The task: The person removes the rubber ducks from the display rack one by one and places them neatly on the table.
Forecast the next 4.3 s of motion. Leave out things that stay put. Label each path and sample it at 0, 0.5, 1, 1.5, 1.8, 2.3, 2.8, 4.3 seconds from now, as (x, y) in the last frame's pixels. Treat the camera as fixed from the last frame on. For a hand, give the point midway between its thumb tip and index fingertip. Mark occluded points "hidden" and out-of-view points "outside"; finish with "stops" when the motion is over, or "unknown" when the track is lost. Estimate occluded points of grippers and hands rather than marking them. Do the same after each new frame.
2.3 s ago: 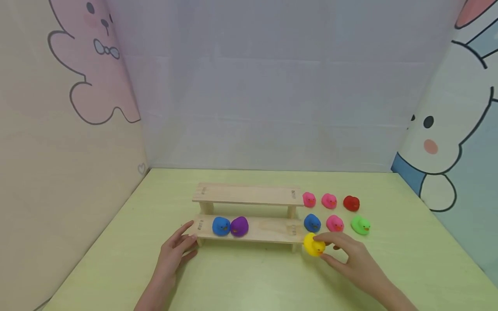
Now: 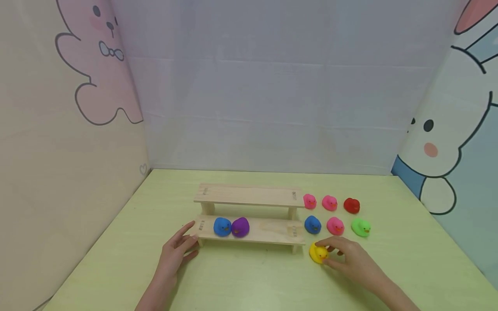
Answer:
right hand: (317, 255) (317, 254) (317, 243) (310, 235) (300, 230) (281, 223) (257, 221) (232, 228)

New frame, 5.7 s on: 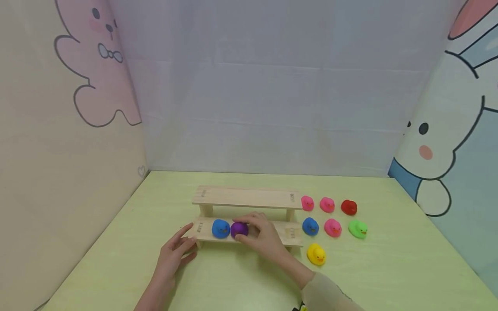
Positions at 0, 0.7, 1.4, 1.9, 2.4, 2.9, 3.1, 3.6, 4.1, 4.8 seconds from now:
purple rubber duck: (239, 231) (239, 230) (246, 242) (270, 248) (295, 251) (318, 239) (325, 235) (334, 235) (342, 242) (341, 252)
right hand: (233, 229) (234, 229) (241, 242) (266, 249) (292, 252) (319, 242) (325, 239) (335, 239) (343, 246) (340, 255)

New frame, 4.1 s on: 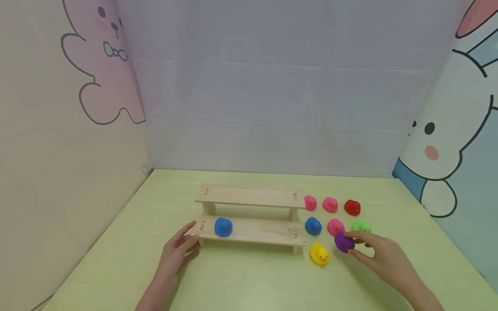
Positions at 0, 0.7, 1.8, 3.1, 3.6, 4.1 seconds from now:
purple rubber duck: (345, 242) (344, 252) stops
right hand: (346, 247) (342, 255) (343, 256) (310, 220) (268, 209) (232, 215)

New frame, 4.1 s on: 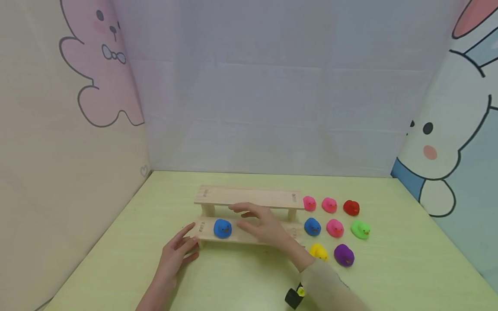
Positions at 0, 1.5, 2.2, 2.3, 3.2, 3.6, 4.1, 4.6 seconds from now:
blue rubber duck: (223, 229) (223, 229) (225, 229) (225, 229) (229, 235) (250, 241) (289, 237) (332, 237)
right hand: (231, 216) (221, 227) (221, 227) (222, 227) (226, 233) (248, 239) (289, 238) (333, 239)

